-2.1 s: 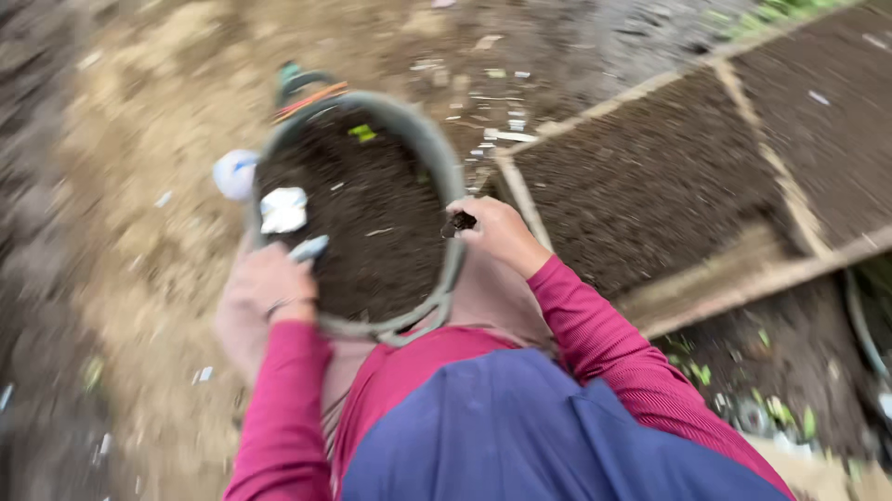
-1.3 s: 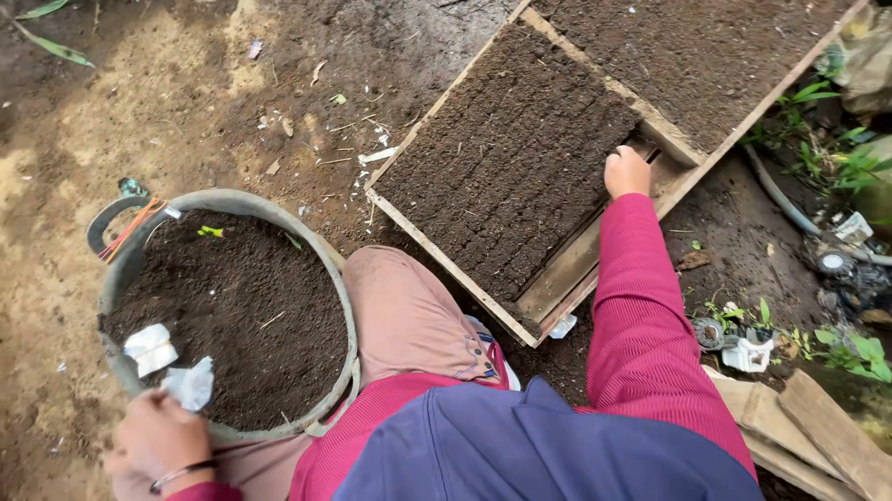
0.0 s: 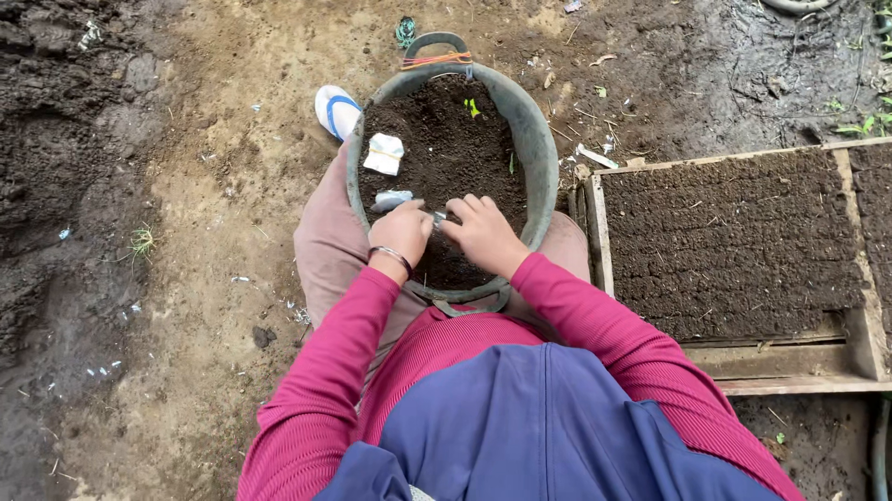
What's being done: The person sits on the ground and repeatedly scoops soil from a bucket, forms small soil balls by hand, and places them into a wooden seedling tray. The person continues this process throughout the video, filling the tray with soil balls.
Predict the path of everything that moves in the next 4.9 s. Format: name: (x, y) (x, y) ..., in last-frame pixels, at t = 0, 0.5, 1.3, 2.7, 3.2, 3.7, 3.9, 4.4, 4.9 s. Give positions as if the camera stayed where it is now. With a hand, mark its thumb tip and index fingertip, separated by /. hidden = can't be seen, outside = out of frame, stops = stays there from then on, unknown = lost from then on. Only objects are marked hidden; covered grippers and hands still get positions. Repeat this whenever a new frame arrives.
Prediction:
small plastic seedling bag: (436, 220) (445, 206) (466, 227) (865, 321) hidden hidden hidden hidden hidden
small plastic seedling bag: hidden hidden hidden hidden (493, 215) (501, 230) (487, 251) (443, 249) (426, 224)
left hand: (432, 216)/(430, 223) (431, 211)/(439, 202) (465, 252)/(458, 244) (484, 195)/(481, 193) (491, 199)/(490, 195) (496, 213)/(500, 197) (484, 238)/(478, 231) (429, 235)/(437, 240) (413, 228)/(423, 221)
right hand: (447, 236)/(449, 228) (458, 278)/(461, 259) (478, 184)/(463, 208) (863, 329)/(879, 323) (839, 288)/(868, 283) (506, 213)/(509, 214) (496, 233)/(491, 229) (450, 254)/(447, 247) (464, 270)/(461, 252)

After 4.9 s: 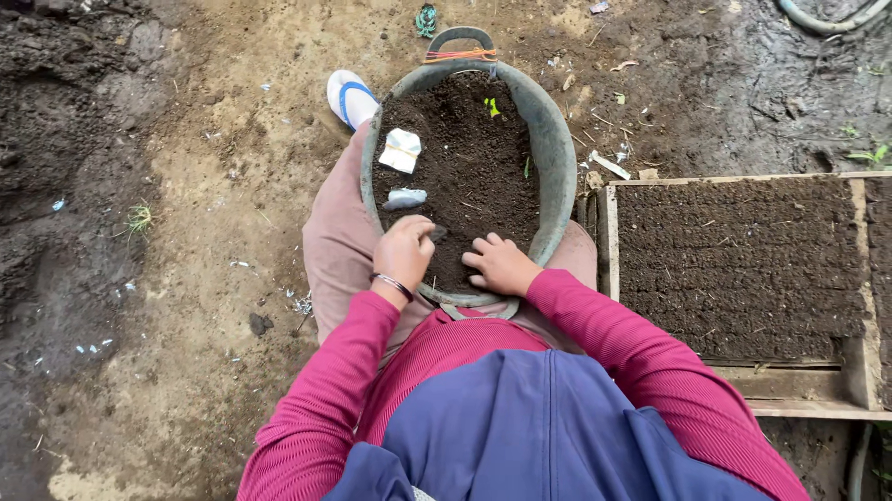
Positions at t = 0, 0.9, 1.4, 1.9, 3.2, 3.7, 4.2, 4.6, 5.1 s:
small plastic seedling bag: (438, 234) (459, 236) (461, 248) (772, 290) hidden hidden hidden hidden hidden
small plastic seedling bag: hidden hidden hidden hidden (509, 249) (476, 252) (457, 247) stops
left hand: (425, 237)/(435, 230) (469, 252)/(461, 246) (451, 262)/(449, 244) (395, 200)/(388, 199) (506, 232)/(506, 223) (482, 242)/(471, 241) (453, 238)/(447, 236) (453, 231)/(449, 240) (457, 238)/(453, 241)
right hand: (472, 281)/(470, 263) (450, 212)/(445, 213) (464, 261)/(460, 239) (768, 297)/(775, 284) (514, 235)/(513, 236) (487, 253)/(488, 246) (460, 237)/(460, 224) (461, 239)/(458, 231) (470, 251)/(466, 239)

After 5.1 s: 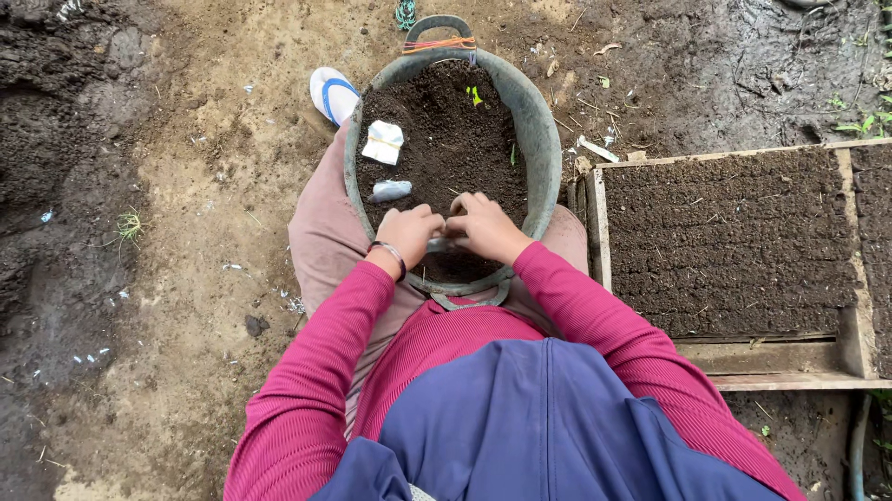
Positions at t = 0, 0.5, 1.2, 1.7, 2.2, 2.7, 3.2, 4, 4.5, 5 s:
small plastic seedling bag: (438, 244) (435, 217) (455, 219) (468, 227) (459, 240) (663, 225) (877, 318) hidden hidden hidden
small plastic seedling bag: hidden hidden hidden hidden hidden (467, 231) (470, 225) (481, 231) (488, 236) (441, 233)
left hand: (440, 231)/(436, 234) (416, 216)/(425, 214) (461, 243)/(467, 229) (473, 245)/(469, 235) (442, 229)/(441, 213) (459, 224)/(456, 220) (466, 214)/(467, 210) (496, 217)/(497, 215) (492, 231)/(485, 222) (430, 217)/(437, 221)
right hand: (454, 243)/(449, 232) (477, 210)/(458, 197) (462, 187)/(466, 187) (467, 191)/(460, 212) (459, 261)/(458, 243) (654, 234)/(660, 215) (875, 327)/(881, 318) (554, 232)/(563, 194) (499, 231)/(490, 229) (464, 227)/(444, 226)

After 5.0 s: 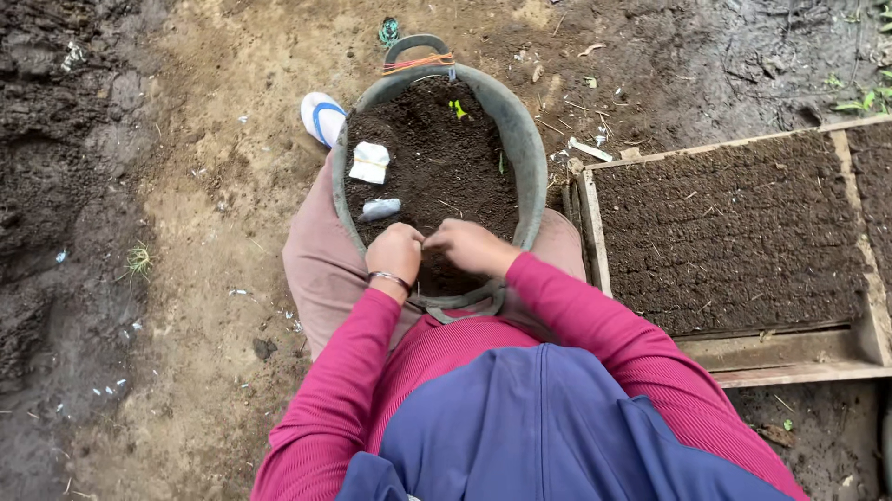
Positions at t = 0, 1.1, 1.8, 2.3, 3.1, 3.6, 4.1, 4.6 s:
small plastic seedling bag: (425, 255) (443, 241) (438, 240) (433, 242) (441, 229) (836, 293) outside (885, 309)
left hand: (413, 240)/(421, 243) (443, 255)/(440, 247) (423, 257)/(420, 226) (442, 257)/(439, 235) (457, 243)/(445, 219) (425, 242)/(423, 233) (450, 237)/(448, 232) (447, 239)/(445, 234)
right hand: (446, 248)/(427, 248) (447, 188)/(437, 215) (435, 257)/(432, 228) (464, 273)/(462, 252) (459, 231)/(446, 222) (829, 298)/(827, 292) (887, 311)/outside (886, 314)/(882, 301)

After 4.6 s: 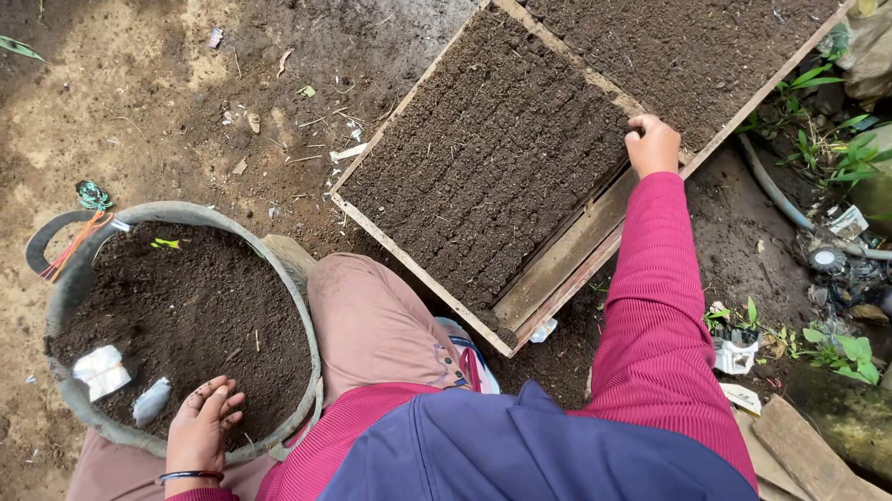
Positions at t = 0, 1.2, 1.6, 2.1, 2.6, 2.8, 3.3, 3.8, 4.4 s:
small plastic seedling bag: hidden hidden hidden hidden (96, 435) (112, 438) (196, 428) (196, 434) (198, 393)
left hand: (223, 386)/(223, 380) (207, 397)/(210, 390) (172, 422)/(172, 414) (131, 411)/(116, 414) (75, 456)/(66, 450) (104, 438)/(109, 434) (182, 412)/(177, 411) (202, 407)/(197, 413) (211, 415)/(225, 405)
right hand: (637, 135)/(629, 125) (626, 134)/(621, 127) (594, 114)/(592, 119) (610, 114)/(617, 132) (424, 135)/(425, 115) (138, 351)/(121, 345) (169, 419)/(165, 417) (187, 438)/(177, 419) (204, 403)/(204, 398)

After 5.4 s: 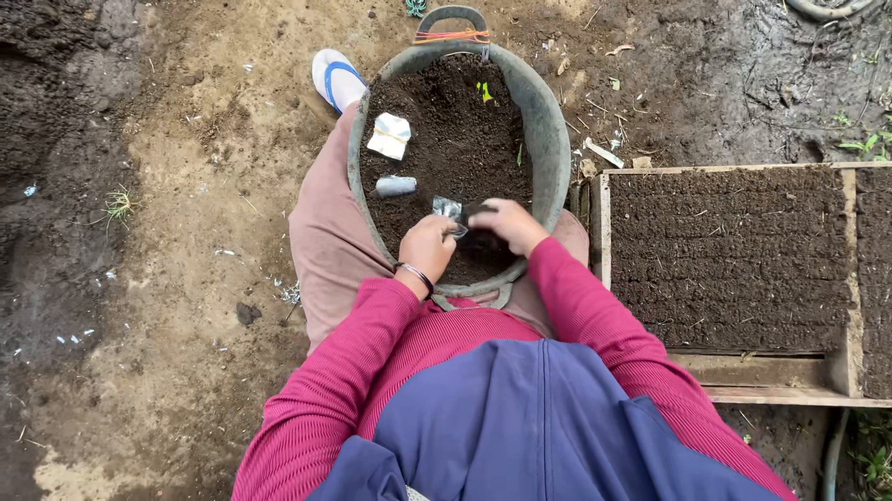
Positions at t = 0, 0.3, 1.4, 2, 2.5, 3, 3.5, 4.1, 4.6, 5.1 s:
small plastic seedling bag: (449, 214) (456, 220) (457, 236) (455, 235) (452, 233) (458, 234) (702, 235) (887, 340) (868, 336) hidden
small plastic seedling bag: hidden hidden hidden hidden hidden hidden (473, 246) (490, 243) stops
left hand: (450, 238)/(456, 230) (463, 240)/(464, 227) (462, 254)/(459, 226) (461, 251)/(460, 233) (465, 245)/(462, 224) (464, 257)/(455, 234) (469, 243)/(461, 236) (480, 231)/(480, 231) (488, 228)/(485, 228) (490, 229)/(487, 230)
right hand: (466, 222)/(470, 215) (468, 170)/(470, 180) (463, 248)/(450, 216) (488, 199)/(485, 215) (447, 228)/(455, 223) (464, 240)/(454, 224) (691, 241)/(712, 222) (880, 345)/outside (867, 342)/(874, 337) (860, 356)/(867, 331)

